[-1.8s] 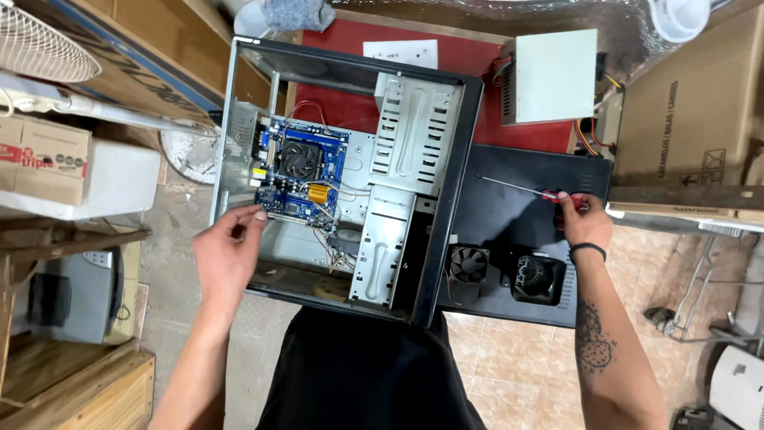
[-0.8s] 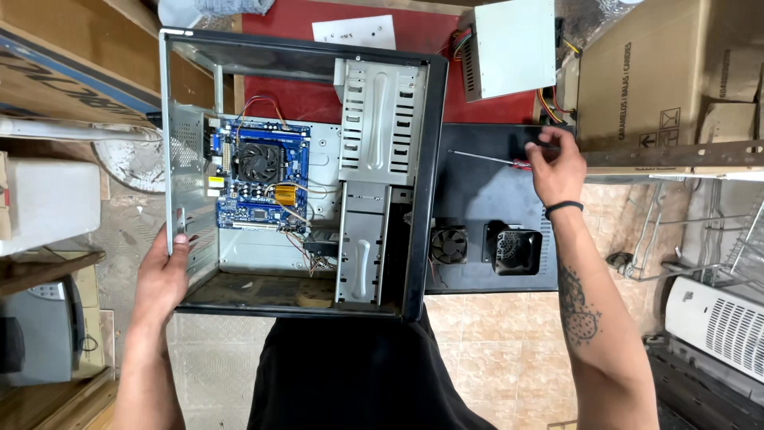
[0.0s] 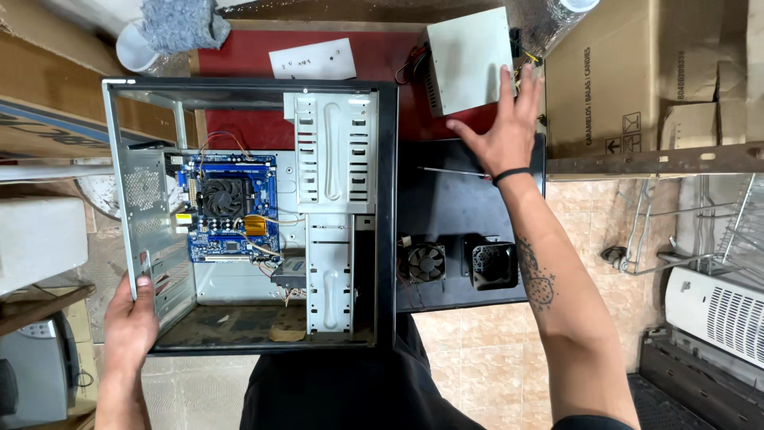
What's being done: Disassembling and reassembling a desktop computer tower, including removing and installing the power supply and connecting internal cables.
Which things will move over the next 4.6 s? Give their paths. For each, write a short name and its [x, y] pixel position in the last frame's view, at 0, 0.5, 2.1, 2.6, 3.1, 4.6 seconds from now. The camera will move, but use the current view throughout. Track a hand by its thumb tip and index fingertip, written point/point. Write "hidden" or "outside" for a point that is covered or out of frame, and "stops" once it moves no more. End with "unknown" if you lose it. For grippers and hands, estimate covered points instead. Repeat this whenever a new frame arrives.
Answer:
open black computer case: [257, 215] [252, 223] [276, 223] stops
grey metal power supply: [468, 62] [463, 56] [726, 11] [627, 85] [489, 189] [269, 307]
multicoloured power cable bundle with connectors: [525, 62] [525, 62] [495, 55] [356, 189] [187, 352] outside
left hand: [145, 277]/[144, 256] [138, 280]/[136, 262] [90, 237]/[93, 201] [111, 241]/[98, 206] unknown
right hand: [448, 120]/[505, 68] [428, 104]/[462, 36] outside/[747, 26] unknown

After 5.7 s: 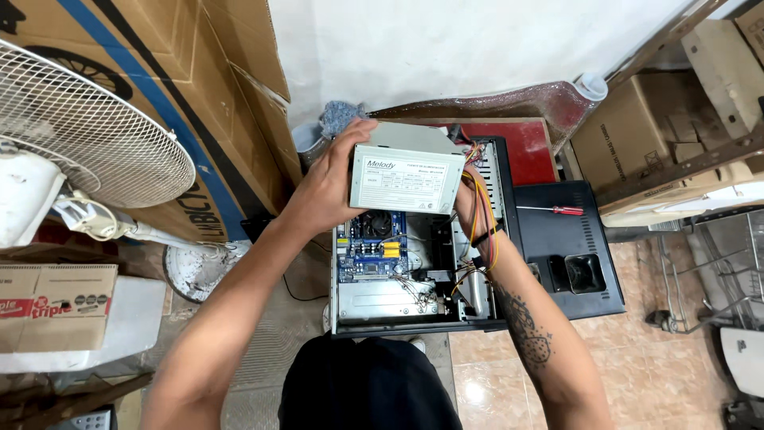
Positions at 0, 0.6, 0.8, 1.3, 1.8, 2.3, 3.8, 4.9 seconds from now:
grey metal power supply: [408, 170] [398, 129] [401, 131] [393, 142] [408, 154] [419, 163] [374, 173] [371, 170]
multicoloured power cable bundle with connectors: [477, 227] [471, 212] [461, 215] [463, 144] [498, 219] [505, 232] [410, 216] [410, 216]
left hand: [387, 203]/[372, 133] [379, 161]/[359, 89] [379, 162]/[357, 78] [379, 176]/[359, 106] [395, 181]/[368, 117] [389, 202]/[383, 213] [335, 172]/[327, 172] [341, 177]/[336, 169]
right hand: [430, 162]/[427, 165] [450, 194]/[463, 102] [442, 159]/[457, 84] [456, 188]/[473, 100] [437, 192]/[434, 135] [444, 195]/[445, 141] [395, 196]/[399, 153] [388, 193]/[395, 168]

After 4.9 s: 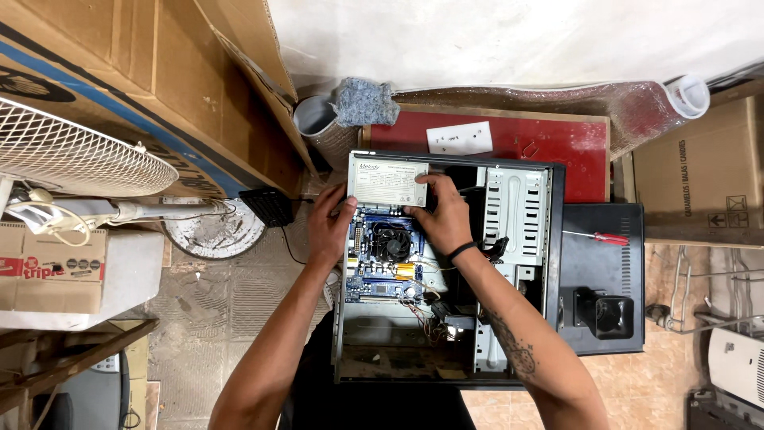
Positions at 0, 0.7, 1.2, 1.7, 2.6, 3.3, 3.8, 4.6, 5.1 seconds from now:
grey metal power supply: [390, 184] [390, 183] [382, 182] [371, 181] [372, 183] [366, 182] [367, 183] [371, 186] [381, 189]
left hand: [353, 197]/[348, 179] [358, 205]/[341, 182] [344, 210]/[342, 192] [343, 214]/[348, 199] [347, 214]/[330, 188] [349, 207]/[343, 183] [357, 212]/[337, 186] [351, 185]/[336, 161] [360, 181]/[339, 156]
right hand: [407, 209]/[419, 180] [405, 203]/[439, 169] [387, 179]/[418, 174] [404, 178]/[415, 183] [405, 179]/[411, 176] [397, 186]/[406, 179] [402, 184]/[408, 178] [393, 188]/[412, 183] [405, 211]/[428, 178]

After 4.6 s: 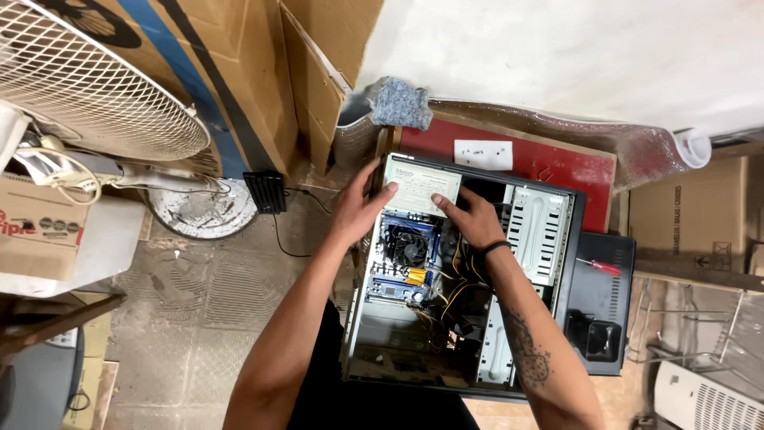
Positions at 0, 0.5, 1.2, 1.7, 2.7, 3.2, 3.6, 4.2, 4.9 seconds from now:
multicoloured power cable bundle with connectors: [462, 265] [462, 265] [485, 248] [480, 242] [443, 244] [436, 245] [445, 248] [426, 238] [423, 242]
left hand: [400, 185]/[379, 158] [404, 183]/[383, 154] [432, 202]/[427, 172] [482, 262]/[471, 258] [545, 199]/[524, 202] [455, 214]/[472, 199] [439, 211]/[453, 193] [429, 218]/[461, 191] [347, 255]/[353, 247]
right hand: [432, 194]/[444, 191] [439, 218]/[460, 189] [537, 294]/[556, 267] [516, 270]/[527, 259] [402, 300]/[398, 269] [431, 284]/[415, 267] [444, 287]/[435, 267] [408, 275]/[395, 242] [408, 258]/[402, 244]

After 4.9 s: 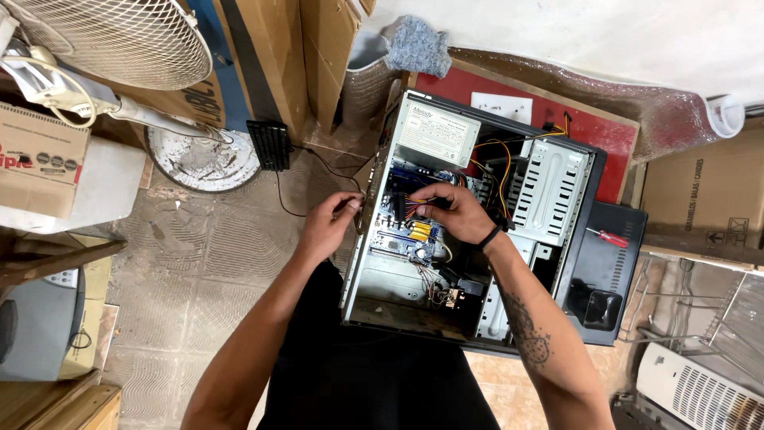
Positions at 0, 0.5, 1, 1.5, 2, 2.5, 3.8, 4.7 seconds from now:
multicoloured power cable bundle with connectors: [432, 198] [443, 200] [447, 199] [442, 196] [431, 199] [457, 189] [451, 195] [447, 199]
left hand: [355, 203]/[361, 196] [415, 210]/[401, 192] [413, 207]/[408, 193] [411, 205]/[404, 190] [348, 203]/[343, 188] [354, 205]/[352, 196] [368, 199]/[365, 187] [374, 195]/[368, 183]
right hand: [417, 210]/[412, 195] [427, 212]/[425, 220] [422, 217]/[419, 201] [417, 215]/[415, 200] [415, 217]/[416, 187] [455, 201]/[444, 178] [387, 206]/[391, 197] [387, 200]/[387, 199]

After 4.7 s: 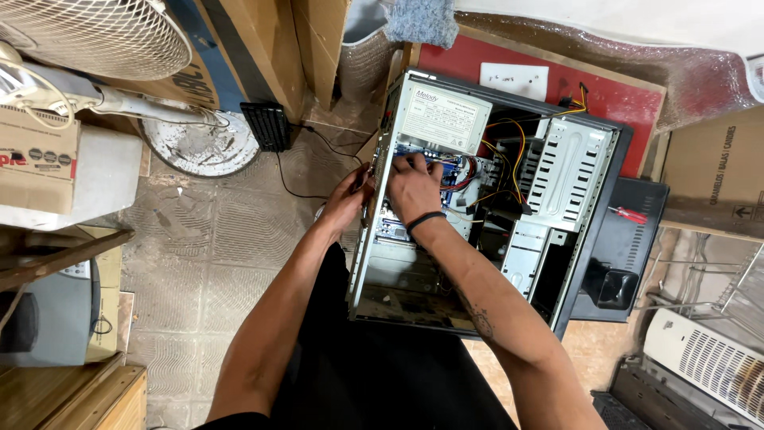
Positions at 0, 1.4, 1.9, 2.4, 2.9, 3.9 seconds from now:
multicoloured power cable bundle with connectors: [457, 177] [455, 177] [456, 174] [464, 185] [464, 185] [485, 185]
left hand: [380, 176]/[373, 163] [377, 173]/[368, 160] [374, 173]/[371, 159] [412, 126]/[393, 95] [422, 115]/[396, 83] [424, 202]/[430, 177]
right hand: [394, 180]/[393, 178] [392, 184]/[387, 181] [379, 182]/[381, 177] [475, 134]/[481, 114] [468, 145]/[483, 114] [476, 207]/[466, 202]

